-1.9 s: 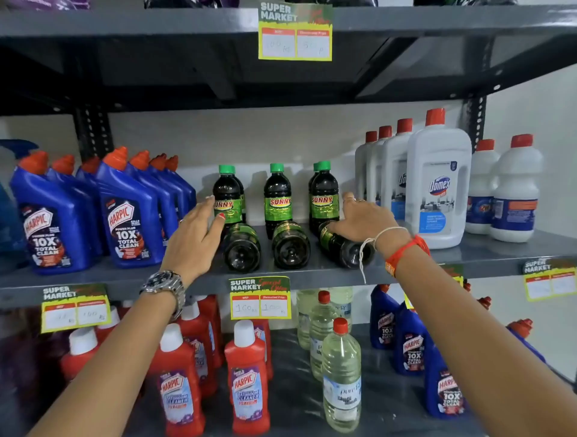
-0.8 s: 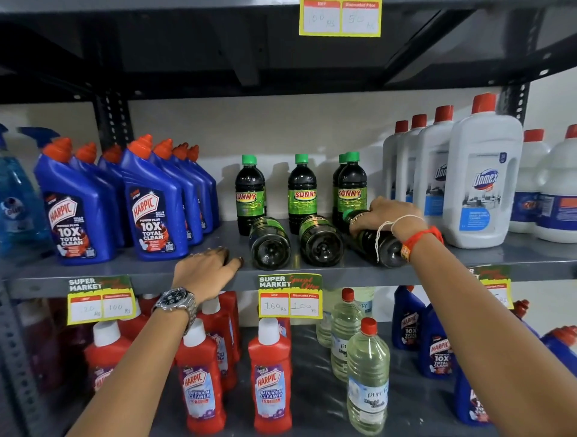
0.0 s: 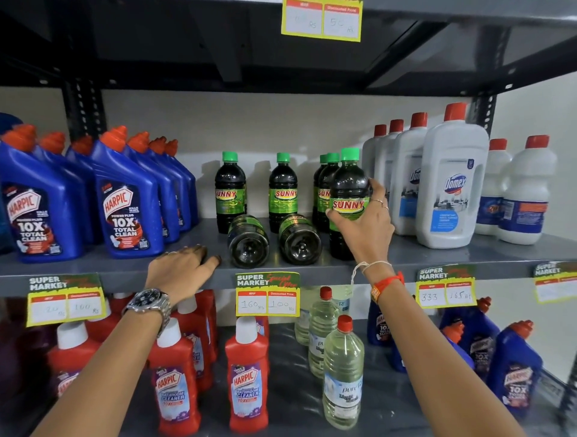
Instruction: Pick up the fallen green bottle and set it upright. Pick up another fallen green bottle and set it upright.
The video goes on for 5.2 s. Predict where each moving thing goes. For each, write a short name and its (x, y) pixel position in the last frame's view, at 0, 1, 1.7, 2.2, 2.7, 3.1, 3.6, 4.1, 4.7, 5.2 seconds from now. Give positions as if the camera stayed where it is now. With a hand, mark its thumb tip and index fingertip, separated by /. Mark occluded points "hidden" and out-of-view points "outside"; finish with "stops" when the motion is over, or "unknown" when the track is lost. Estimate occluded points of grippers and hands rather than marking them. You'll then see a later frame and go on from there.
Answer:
dark Sunny bottle with green cap: (299, 239) (299, 239) (299, 239) (297, 240) (295, 241) (284, 188) (286, 204) stops
left hand: (214, 256)/(207, 251) (212, 255)/(208, 252) (214, 252)/(205, 251) (216, 254)/(202, 260) (214, 254)/(204, 258) (215, 253)/(201, 263) (205, 260)/(211, 252) (210, 258)/(209, 253) (211, 257)/(207, 255) (213, 254)/(203, 260)
right hand: (328, 210)/(368, 180) (328, 228)/(360, 208) (297, 193)/(319, 171) unknown

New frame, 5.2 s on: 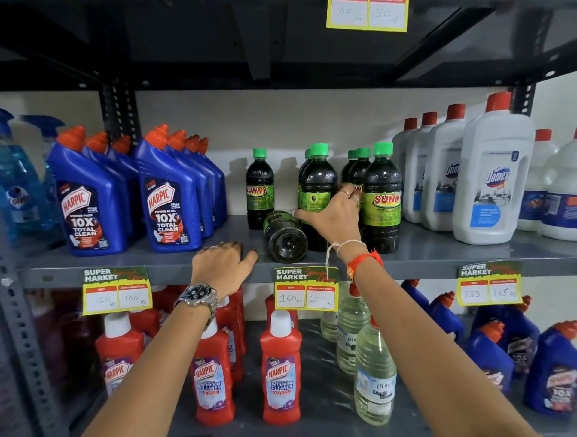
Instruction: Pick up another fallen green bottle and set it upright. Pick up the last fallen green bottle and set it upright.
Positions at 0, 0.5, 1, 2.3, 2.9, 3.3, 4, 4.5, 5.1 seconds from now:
dark Sunny bottle with green cap: (285, 236) (285, 236) (285, 236) hidden (250, 179) (250, 202) (252, 200) stops
left hand: (251, 249)/(240, 254) (253, 248)/(241, 255) (253, 248)/(240, 255) (246, 258)/(232, 252) (246, 257)/(233, 244) (245, 257)/(231, 253) stops

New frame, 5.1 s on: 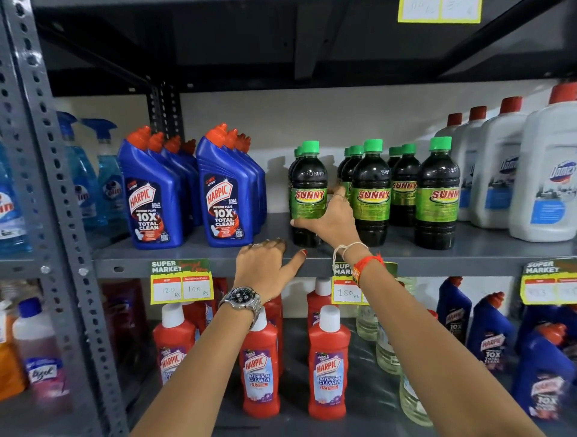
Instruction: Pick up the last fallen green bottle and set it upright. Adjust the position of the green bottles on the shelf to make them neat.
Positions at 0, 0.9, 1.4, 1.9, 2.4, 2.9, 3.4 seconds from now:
left hand: (305, 252)/(285, 245) (328, 228)/(300, 212) (326, 229)/(303, 218) (329, 225)/(298, 216) (330, 249)/(287, 246) (322, 249)/(285, 244) (330, 248)/(288, 246)
right hand: (288, 222)/(325, 195) (361, 234)/(393, 203) (361, 229)/(386, 208) (382, 220)/(404, 197) (425, 232)/(465, 199) (424, 227)/(448, 206) (419, 228)/(443, 208)

